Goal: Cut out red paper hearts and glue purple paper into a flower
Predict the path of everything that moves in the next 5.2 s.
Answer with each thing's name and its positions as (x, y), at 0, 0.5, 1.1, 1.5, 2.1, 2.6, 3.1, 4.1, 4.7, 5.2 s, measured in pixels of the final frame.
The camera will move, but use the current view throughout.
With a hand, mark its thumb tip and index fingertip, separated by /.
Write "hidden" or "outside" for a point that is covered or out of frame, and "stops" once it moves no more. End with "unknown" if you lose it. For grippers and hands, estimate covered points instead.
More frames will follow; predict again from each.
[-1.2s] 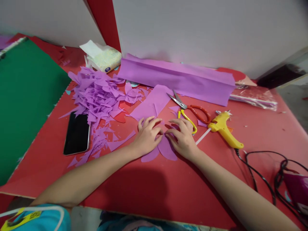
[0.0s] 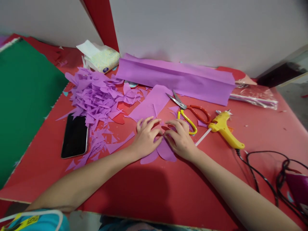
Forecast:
right hand: (167, 134)/(164, 135) (167, 134)/(164, 134) (173, 130)/(169, 128) (173, 129)/(170, 127) (165, 134)/(164, 134) (166, 133)/(164, 134) stops

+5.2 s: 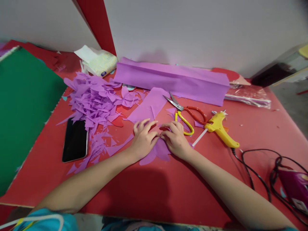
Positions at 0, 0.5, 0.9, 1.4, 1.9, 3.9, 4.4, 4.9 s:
purple paper petal flower: (161, 148) (162, 146) (164, 141) stops
right hand: (162, 134)/(160, 136) (166, 132)/(164, 128) (170, 131)/(172, 121) (171, 130)/(170, 128) (163, 136)/(161, 135) unknown

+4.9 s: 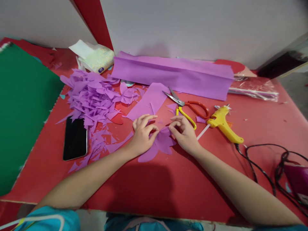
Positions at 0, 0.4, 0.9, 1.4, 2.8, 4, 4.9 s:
right hand: (170, 126)/(171, 120) (164, 131)/(162, 131) (163, 132)/(162, 134) (164, 133)/(162, 134) (163, 131)/(162, 131) (170, 127)/(172, 122) (161, 135)/(161, 134)

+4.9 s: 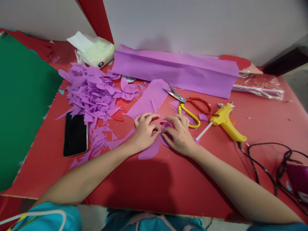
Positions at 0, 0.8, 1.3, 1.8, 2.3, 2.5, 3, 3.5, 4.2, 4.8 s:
right hand: (163, 132)/(162, 132) (163, 131)/(162, 133) (166, 128)/(166, 127) (171, 124)/(171, 129) (169, 126)/(167, 130) (169, 127)/(169, 131) (173, 122)/(173, 128) (170, 125)/(171, 119) (166, 131)/(165, 131) (165, 132)/(164, 132)

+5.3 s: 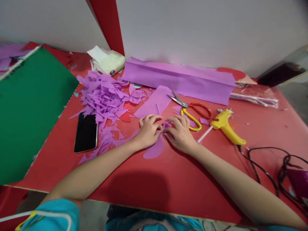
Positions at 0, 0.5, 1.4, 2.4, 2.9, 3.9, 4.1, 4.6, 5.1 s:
right hand: (165, 131)/(165, 131) (164, 131)/(163, 131) (170, 128)/(171, 125) (175, 124)/(176, 120) (168, 135)/(167, 133) (165, 135)/(164, 136) stops

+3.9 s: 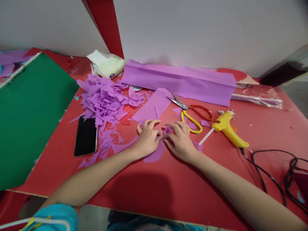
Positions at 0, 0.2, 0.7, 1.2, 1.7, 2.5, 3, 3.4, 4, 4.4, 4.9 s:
left hand: (162, 135)/(162, 138) (162, 136)/(162, 139) (162, 137)/(162, 139) (162, 137)/(162, 139) (159, 131)/(160, 133) (159, 130)/(160, 131) (160, 135)/(161, 137) (160, 138)/(162, 140) stops
right hand: (165, 138)/(164, 139) (165, 137)/(164, 138) (164, 137)/(164, 138) (165, 137)/(164, 139) (174, 130)/(175, 123) (173, 131)/(175, 124) (177, 131)/(177, 128) (166, 140)/(165, 140) (166, 140)/(164, 139) stops

